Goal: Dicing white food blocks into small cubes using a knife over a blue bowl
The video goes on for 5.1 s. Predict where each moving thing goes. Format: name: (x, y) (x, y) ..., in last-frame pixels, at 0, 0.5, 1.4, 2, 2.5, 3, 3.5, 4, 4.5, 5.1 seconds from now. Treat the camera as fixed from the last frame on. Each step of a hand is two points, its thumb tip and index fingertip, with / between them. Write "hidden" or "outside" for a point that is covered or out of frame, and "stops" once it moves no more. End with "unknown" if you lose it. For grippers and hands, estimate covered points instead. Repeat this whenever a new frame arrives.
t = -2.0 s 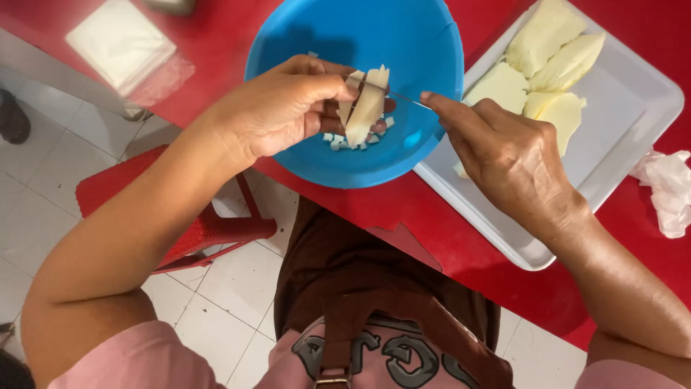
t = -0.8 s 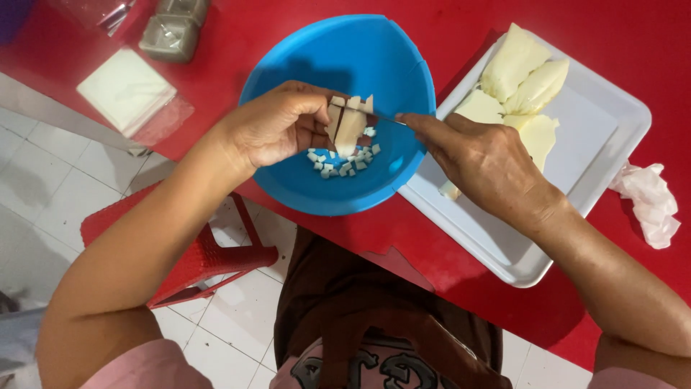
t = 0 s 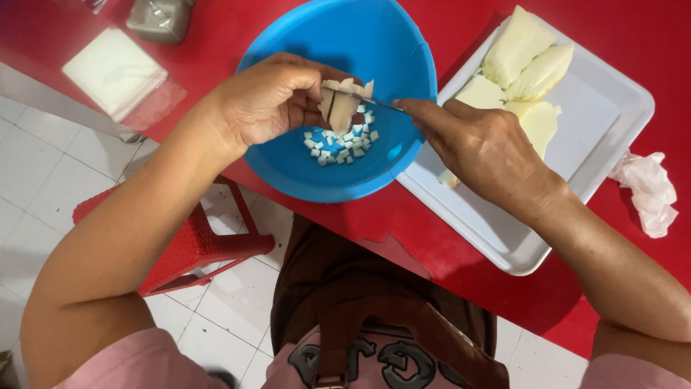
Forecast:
kitchen knife with dark handle: (397, 108) (405, 102) (397, 100) (403, 103) (407, 102) (399, 103) (407, 100) (408, 92) (407, 84) (433, 89)
scored white food slice: (342, 105) (340, 92) (340, 95) (341, 91) (345, 88) (339, 85) (344, 81) (330, 84) (344, 60) hidden
left hand: (326, 97)/(360, 86) (334, 73)/(352, 86) (330, 53)/(358, 69) (332, 43)/(353, 61) (334, 36)/(354, 56) (339, 28)/(353, 45) (340, 32)/(350, 41) (336, 57)/(350, 51) (342, 79)/(334, 37) (351, 90)/(340, 100)
right hand: (415, 133)/(401, 100) (422, 128)/(409, 94) (421, 117)/(405, 89) (420, 124)/(405, 93) (421, 119)/(402, 98) (420, 123)/(404, 95) (422, 123)/(410, 93) (421, 114)/(407, 80) (423, 104)/(411, 76) (449, 107)/(437, 84)

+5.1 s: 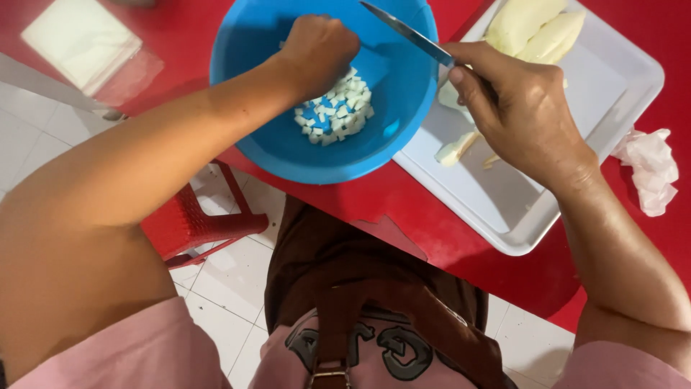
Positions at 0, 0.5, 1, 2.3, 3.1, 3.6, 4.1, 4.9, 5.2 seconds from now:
kitchen knife with dark handle: (438, 54) (446, 66) (454, 61) (422, 57) (419, 68) (427, 79) (452, 77) (551, 103) (542, 134)
small white food chunk: hidden hidden hidden (350, 9) (349, 19) (355, 32) hidden hidden hidden
narrow white food wedge: (457, 149) (457, 149) (457, 149) (457, 149) (457, 149) (457, 149) (457, 149) (473, 147) (463, 135)
left hand: (346, 58)/(335, 68) (349, 71)/(333, 57) (371, 57)/(355, 62) (352, 28)/outside (336, 30)/(339, 36) (340, 43)/(351, 29) (337, 34)/(334, 23) (480, 165)/(464, 138) (461, 149)/(451, 131)
right hand: (455, 74)/(443, 48) (465, 85)/(452, 62) (475, 81)/(458, 63) (441, 81)/(430, 46) (433, 84)/(416, 58) (442, 97)/(424, 71) (463, 92)/(450, 76) (557, 114)/(542, 107) (554, 151)/(544, 144)

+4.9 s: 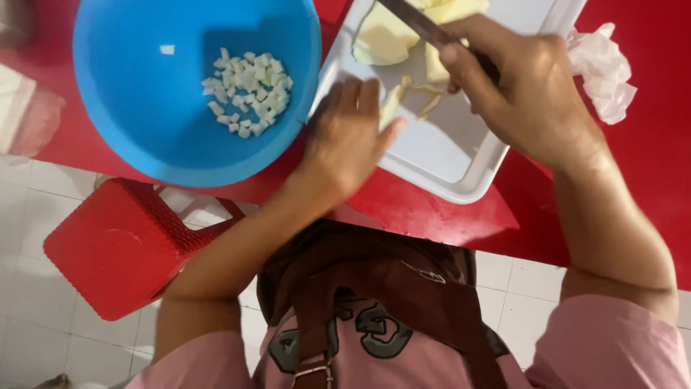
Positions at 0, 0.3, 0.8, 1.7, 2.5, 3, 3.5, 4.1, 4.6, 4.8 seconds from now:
kitchen knife with dark handle: (441, 38) (455, 73) (410, 87) (445, 43) (284, 34) (198, 76) (207, 67) (218, 56) (212, 64) (213, 67)
narrow white food wedge: (390, 106) (394, 91) (394, 106) (365, 88) (187, 53) (150, 46) (135, 43) (138, 36) (154, 30) (146, 33)
left hand: (403, 123)/(378, 99) (398, 107)/(379, 90) (389, 119)/(383, 110) (367, 74)/(377, 66) (178, 50)/(164, 15) (152, 51)/(122, 19) (149, 53)/(103, 15) (152, 53)/(113, 3) (143, 49)/outside (155, 53)/outside
right hand: (448, 49)/(435, 44) (470, 88)/(461, 82) (419, 104)/(406, 81) (441, 70)/(442, 76) (336, 84)/(296, 23) (261, 101)/(188, 67) (270, 87)/(199, 56) (279, 77)/(205, 44) (250, 88)/(200, 38) (245, 91)/(200, 41)

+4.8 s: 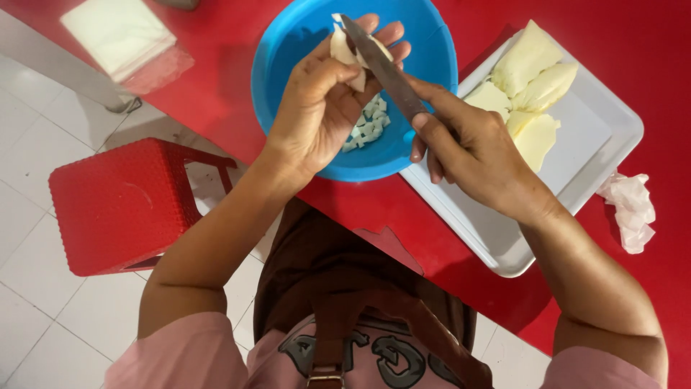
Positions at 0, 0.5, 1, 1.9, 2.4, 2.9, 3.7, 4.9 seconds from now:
kitchen knife with dark handle: (402, 94) (434, 89) (422, 94) (410, 94) (415, 86) (407, 96) (431, 89) (411, 90)
narrow white food wedge: (354, 52) (349, 61) (341, 72) (336, 65) (337, 69) (331, 55) (337, 68) (328, 68)
left hand: (361, 68)/(375, 22) (351, 54)/(362, 39) (350, 61)/(359, 48) (351, 67)/(356, 38) (358, 69)/(360, 41) (354, 62)/(352, 24) (344, 82)/(373, 57) (335, 83)/(366, 63)
right hand: (421, 119)/(399, 74) (449, 111)/(430, 64) (443, 126)/(431, 85) (429, 132)/(424, 89) (433, 121)/(429, 75) (430, 128)/(419, 85) (454, 109)/(437, 83) (433, 114)/(416, 81)

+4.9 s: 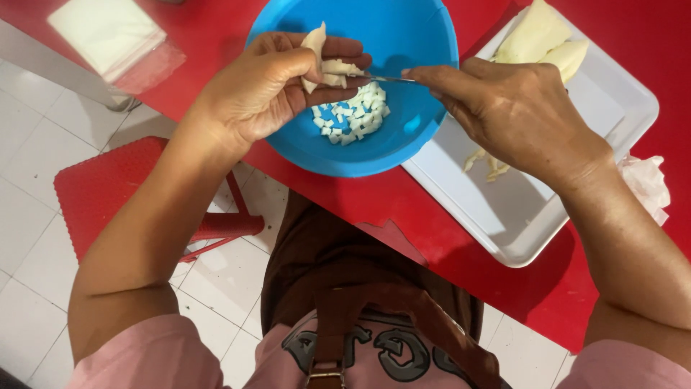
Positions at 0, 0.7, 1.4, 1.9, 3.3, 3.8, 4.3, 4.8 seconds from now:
kitchen knife with dark handle: (408, 80) (416, 74) (404, 87) (420, 69) (402, 79) (398, 83) (405, 77) (397, 86)
narrow white food wedge: (320, 61) (307, 43) (318, 37) (317, 52) (333, 64) (332, 61) stops
left hand: (328, 76)/(360, 53) (326, 42)/(329, 6) (347, 43)/(351, 3) (325, 43)/(330, 47) (335, 73)/(366, 34) (340, 66)/(362, 25) (335, 69)/(357, 24) (339, 66)/(356, 23)
right hand: (433, 104)/(413, 70) (433, 97)/(420, 61) (421, 109)/(404, 85) (439, 91)/(430, 58) (422, 101)/(413, 71) (426, 101)/(410, 73) (428, 102)/(416, 68) (421, 107)/(409, 76)

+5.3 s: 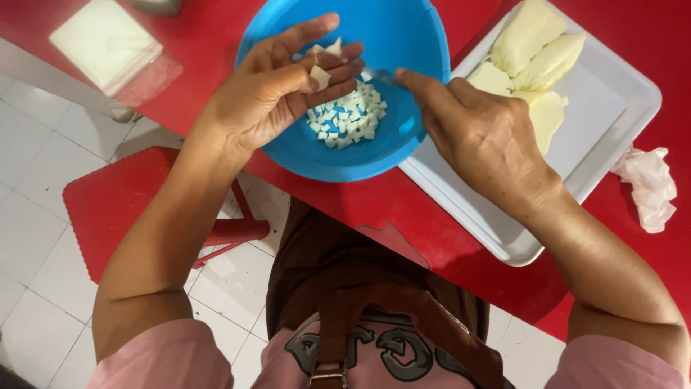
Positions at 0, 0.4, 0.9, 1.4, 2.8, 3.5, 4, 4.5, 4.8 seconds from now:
kitchen knife with dark handle: (395, 81) (385, 94) (400, 79) (383, 90) (560, 100) (613, 141) (617, 142) (605, 142) (605, 138)
narrow white food wedge: (321, 72) (320, 70) (314, 69) (313, 38) hidden hidden hidden hidden hidden
large flat white food block: (489, 80) (489, 80) (489, 80) (489, 80) (489, 80) (489, 87) (481, 90) (493, 113) (504, 92)
left hand: (324, 74)/(336, 22) (321, 78)/(331, 11) (314, 63)/(314, 7) (307, 40)/outside (376, 124)/(392, 91) (489, 137)/(493, 75) (486, 102)/(485, 68) (512, 98)/(515, 88) (521, 96)/(521, 67)
right hand: (419, 107)/(405, 74) (410, 116)/(396, 83) (421, 103)/(409, 70) (402, 116)/(389, 83) (564, 108)/(555, 81) (622, 162)/(603, 156) (625, 162)/(601, 154) (612, 163)/(592, 157) (596, 170)/(601, 146)

